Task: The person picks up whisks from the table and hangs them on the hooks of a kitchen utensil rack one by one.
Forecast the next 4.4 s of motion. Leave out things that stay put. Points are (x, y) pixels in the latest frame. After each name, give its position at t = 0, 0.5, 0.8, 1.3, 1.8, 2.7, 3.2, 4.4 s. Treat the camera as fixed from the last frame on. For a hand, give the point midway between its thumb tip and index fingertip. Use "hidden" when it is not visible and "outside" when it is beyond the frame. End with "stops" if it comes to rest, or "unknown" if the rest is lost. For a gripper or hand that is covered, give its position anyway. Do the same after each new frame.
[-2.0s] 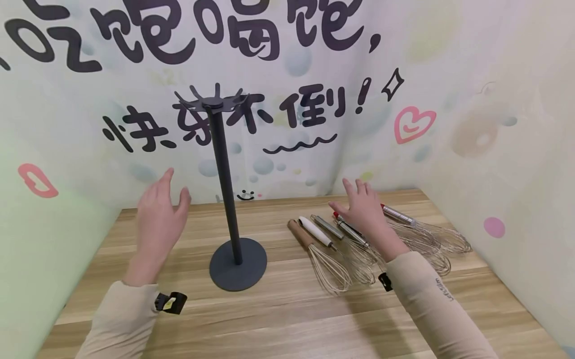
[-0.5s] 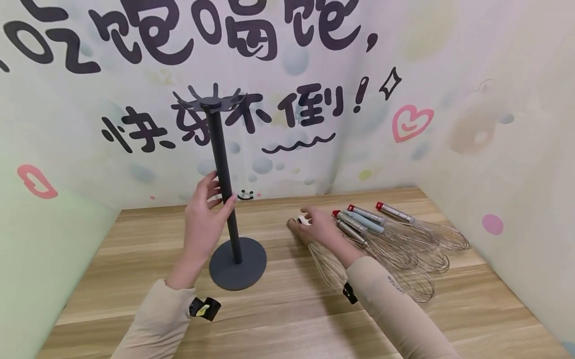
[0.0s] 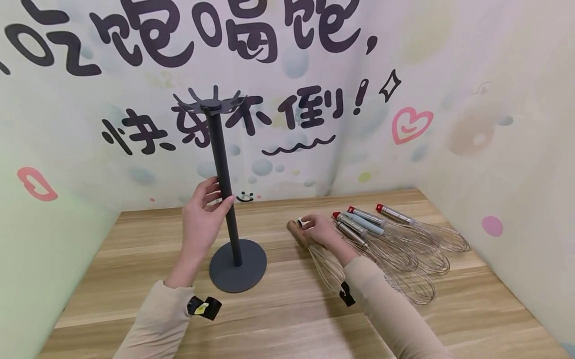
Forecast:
brown-handled whisk: (313, 251) (312, 251) (312, 251) (312, 251) (311, 242) (305, 210) (302, 198) (293, 182)
right hand: (302, 227) (301, 233) (299, 235) (300, 233) (298, 221) (296, 188) (295, 176) (283, 157)

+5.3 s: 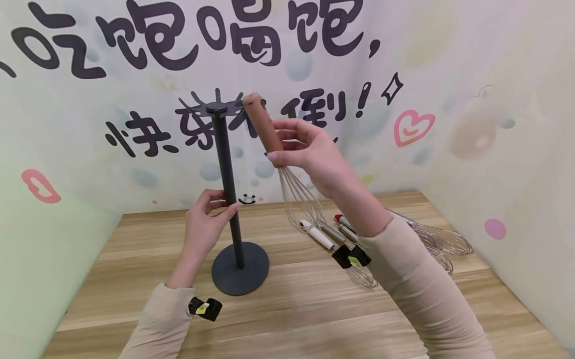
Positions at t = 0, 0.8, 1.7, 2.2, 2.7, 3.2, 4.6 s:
brown-handled whisk: (279, 166) (270, 167) (264, 169) (254, 172) stops
right hand: (270, 141) (260, 143) (256, 147) (267, 150) (287, 164) (299, 182) (322, 220)

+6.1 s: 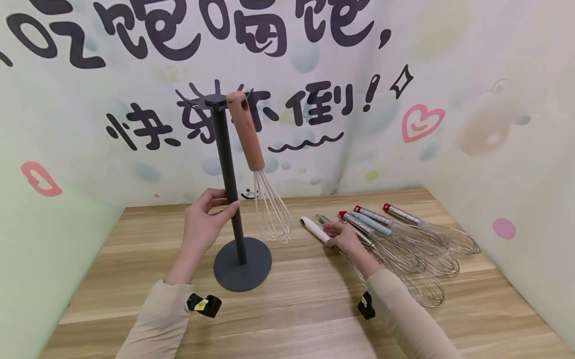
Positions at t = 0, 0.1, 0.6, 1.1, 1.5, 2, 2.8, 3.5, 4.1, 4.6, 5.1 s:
white-handled whisk: (332, 244) (333, 245) (333, 244) (333, 242) (333, 235) (333, 228) (333, 216) (331, 207) (326, 202) (326, 196) (330, 188)
left hand: (234, 199) (235, 199) (235, 199) (235, 199) (235, 199) (235, 199) (235, 199) (235, 199) (236, 197) (234, 185) (234, 184)
right hand: (323, 235) (323, 235) (321, 237) (322, 235) (323, 224) (323, 214) (321, 201) (321, 186) (318, 179) (317, 171) (318, 163)

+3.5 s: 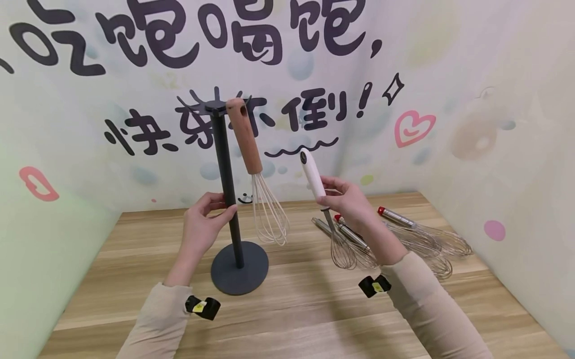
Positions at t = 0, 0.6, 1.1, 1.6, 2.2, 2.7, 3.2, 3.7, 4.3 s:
white-handled whisk: (325, 207) (321, 202) (319, 194) (320, 187) (316, 183) (312, 173) (307, 166) (299, 164) (292, 160)
left hand: (233, 202) (233, 200) (231, 188) stops
right hand: (316, 189) (313, 182) (312, 175) (313, 166) (307, 164) (307, 156) (297, 145) (283, 139) (275, 136)

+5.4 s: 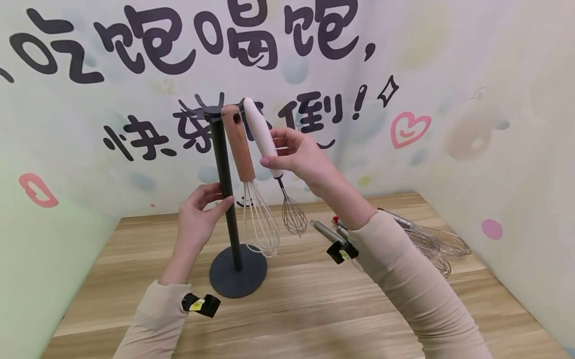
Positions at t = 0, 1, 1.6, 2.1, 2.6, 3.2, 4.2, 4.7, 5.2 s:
white-handled whisk: (276, 169) (258, 169) stops
right hand: (263, 149) (267, 153) (301, 174) (320, 201) (333, 217) (334, 228) (332, 235) stops

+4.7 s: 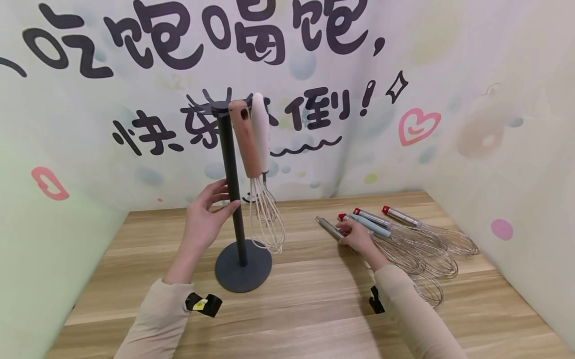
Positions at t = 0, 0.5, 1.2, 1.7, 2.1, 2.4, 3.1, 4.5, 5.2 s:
small all-steel whisk: (346, 241) (346, 241) (348, 235) (343, 221) (336, 212) (333, 206) (330, 199) (326, 180) (325, 176)
right hand: (337, 234) (337, 233) (338, 226) (334, 211) (329, 204) (328, 199) (327, 190) (322, 171) (320, 167)

